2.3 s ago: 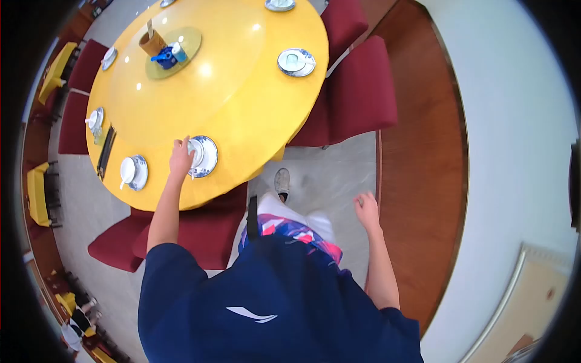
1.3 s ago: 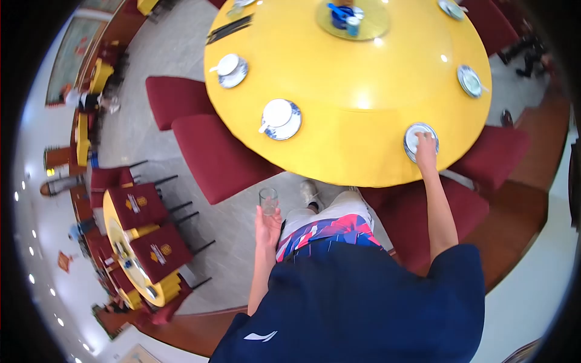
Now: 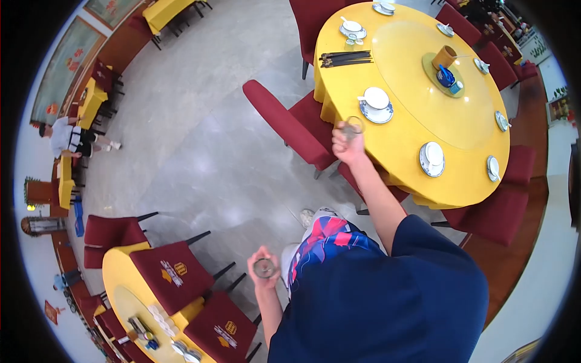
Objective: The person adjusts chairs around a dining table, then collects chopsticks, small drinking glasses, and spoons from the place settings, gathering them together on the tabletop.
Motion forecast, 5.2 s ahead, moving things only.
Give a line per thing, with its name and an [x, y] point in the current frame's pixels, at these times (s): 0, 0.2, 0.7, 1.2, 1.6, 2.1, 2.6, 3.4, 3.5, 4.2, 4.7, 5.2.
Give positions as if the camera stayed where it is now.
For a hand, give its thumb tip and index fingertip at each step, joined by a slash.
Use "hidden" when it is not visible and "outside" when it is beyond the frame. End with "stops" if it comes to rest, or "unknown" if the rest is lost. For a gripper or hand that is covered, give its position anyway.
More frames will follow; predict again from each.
small clear drinking glass: [264, 269] [215, 237] [180, 142] [198, 63] [220, 38] [310, 16] [340, 37] [343, 40] [343, 40] [343, 40] hidden hidden
small clear drinking glass: [351, 129] [298, 106] [288, 61] [328, 42] [336, 42] [340, 42] [340, 42] [340, 42] [340, 42] [340, 42] hidden hidden
left hand: [251, 252]/[265, 257] [208, 225]/[217, 225] [174, 133]/[180, 137] [197, 54]/[201, 59] [221, 27]/[220, 31] [306, 9]/[309, 8] [336, 33]/[349, 27] outside outside outside outside outside
right hand: [351, 122]/[343, 126] [297, 98]/[288, 105] [293, 54]/[289, 60] [326, 38]/[339, 40] [329, 37]/[341, 39] [324, 34]/[335, 40] [301, 43]/[302, 52] [317, 28]/[312, 32] [317, 15]/[312, 17] outside outside outside

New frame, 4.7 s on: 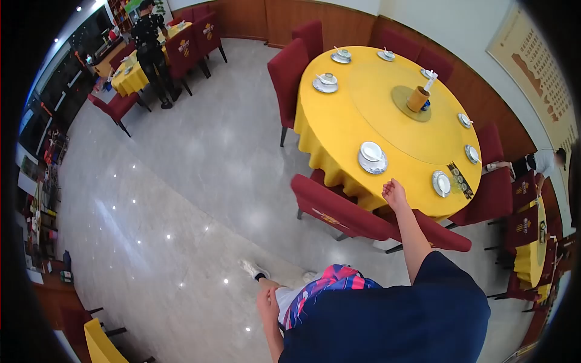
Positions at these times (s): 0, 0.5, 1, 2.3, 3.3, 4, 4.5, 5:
small clear drinking glass: [328, 79] [328, 79] [328, 79] [331, 65] [288, 42] [231, 61] [218, 117] [250, 231]
small clear drinking glass: [343, 54] [343, 54] [343, 54] [343, 54] [348, 45] [287, 49] [281, 104] [336, 175]
left hand: [270, 289]/[273, 289] [181, 182]/[182, 175] [197, 107]/[200, 106] [318, 21]/[320, 22] [347, 40]/[349, 44] [290, 41]/[286, 49] [289, 96]/[282, 103] [344, 161]/[342, 177]
right hand: [392, 177]/[388, 182] [301, 153]/[298, 156] [295, 90]/[302, 90] [327, 62]/[334, 61] [287, 36]/[288, 41] [223, 56]/[231, 62] [207, 114]/[220, 119] [242, 238]/[254, 233]

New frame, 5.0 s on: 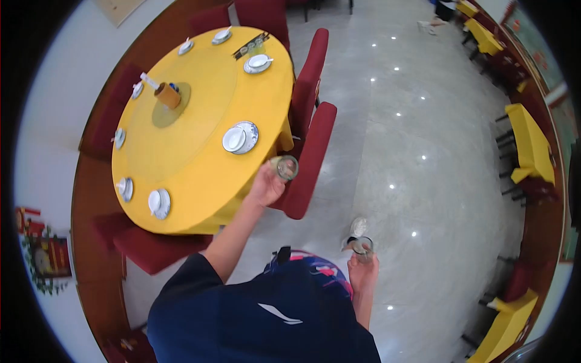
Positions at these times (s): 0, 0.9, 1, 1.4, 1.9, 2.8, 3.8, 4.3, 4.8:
small clear drinking glass: [363, 249] [322, 21] [307, 15] [269, 32] [265, 39] [265, 41] hidden hidden hidden
small clear drinking glass: [284, 168] [257, 40] [254, 37] [243, 46] [242, 49] [242, 39] hidden hidden hidden
left hand: [267, 160]/[285, 160] [263, 38]/[252, 40] [261, 35]/[250, 38] [247, 45]/[238, 49] [247, 51]/[239, 52] [247, 55]/[244, 61] [313, 259]/[313, 256] [322, 336]/[319, 337] [180, 361]/[182, 359]
right hand: [375, 253]/[365, 244] [326, 20]/[323, 24] [309, 15]/[310, 17] [268, 35]/[269, 31] [266, 41]/[265, 37] [280, 38]/[281, 33] [269, 204]/[273, 203] [251, 299]/[255, 296] [192, 328]/[194, 327]

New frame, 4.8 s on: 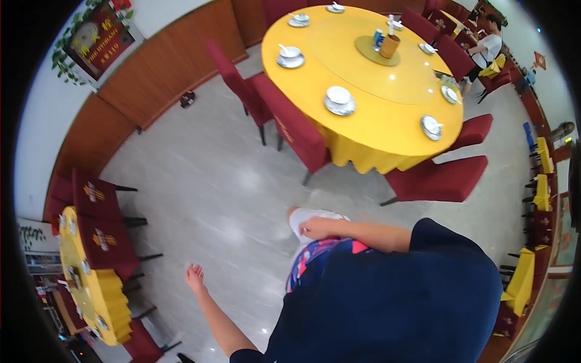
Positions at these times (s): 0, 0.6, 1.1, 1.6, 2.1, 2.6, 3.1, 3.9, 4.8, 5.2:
small clear drinking glass: [300, 17] [300, 17] [300, 17] [300, 17] [300, 16] [305, 11] [213, 26] [173, 105] [275, 314] [417, 296]
left hand: [190, 266]/[192, 264] [168, 196]/[167, 199] [140, 110]/[141, 109] [165, 62]/[168, 63] [210, 28]/[212, 31] [241, 11]/[242, 13] [247, 25]/[248, 27] [245, 61]/[247, 62] [252, 189]/[250, 187] [302, 205]/[298, 206]
right hand: [304, 235]/[301, 236] [177, 72]/[179, 79] [187, 38]/[187, 41] [243, 8]/[246, 10] [298, 12]/[305, 10] [299, 6]/[305, 8] [206, 16]/[213, 21] [158, 100]/[168, 107] [266, 322]/[282, 320] [416, 307]/[421, 299]

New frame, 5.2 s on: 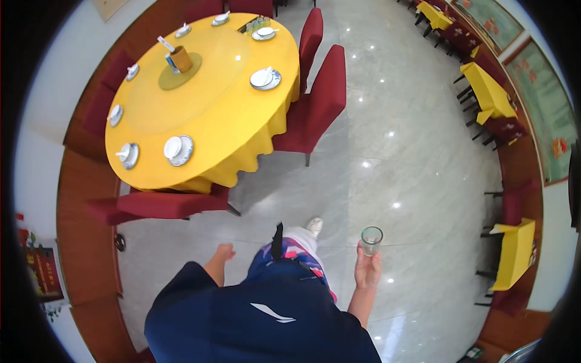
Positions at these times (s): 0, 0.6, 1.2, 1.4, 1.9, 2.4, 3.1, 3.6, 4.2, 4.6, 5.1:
small clear drinking glass: [371, 240] [426, 98] outside outside [241, 12] [240, 30] stops
white ceramic soup spoon: [269, 32] [269, 32] [269, 32] [269, 32] [269, 32] [269, 32] [269, 32] [269, 32] [265, 36] [260, 43] [283, 23]
left hand: [234, 246]/[233, 249] [329, 76]/[322, 75] [329, 66]/[328, 68] [327, 67]/[326, 69] [319, 60]/[320, 63] [318, 60]/[319, 63] [318, 60]/[319, 63] [319, 59]/[320, 62] [320, 54]/[321, 56] [321, 53]/[321, 54] [293, 28]/[289, 32]
right hand: [375, 256]/[378, 238] [432, 102]/[429, 100] outside outside [240, 10]/[236, 11] [237, 28]/[234, 30] [243, 27]/[239, 27] [268, 25]/[274, 26] [266, 35]/[273, 40] [258, 40]/[259, 46] [294, 18]/[303, 20]

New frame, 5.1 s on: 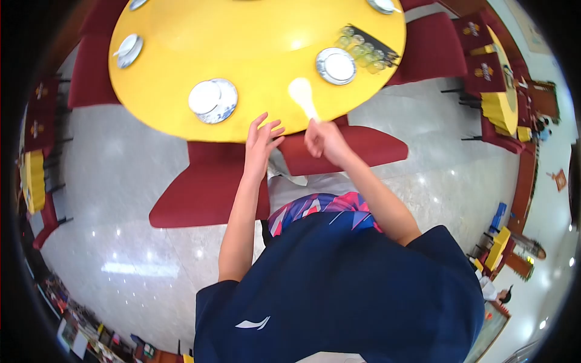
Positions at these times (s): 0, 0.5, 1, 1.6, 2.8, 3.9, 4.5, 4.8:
white ceramic soup spoon: [304, 98] [388, 140] [425, 135] [422, 86] [466, 51] outside outside outside
white ceramic soup spoon: [389, 6] [389, 6] [389, 6] [387, 6] [469, 49] outside outside outside
left hand: [264, 126]/[269, 118] [385, 118]/[394, 118] [429, 110]/[433, 117] [409, 70]/[416, 72] [464, 38]/[466, 41] outside outside outside
right hand: [314, 118]/[313, 139] [398, 160]/[404, 173] [445, 123]/[440, 133] [400, 10]/[397, 15] [479, 56]/[478, 60] outside outside outside

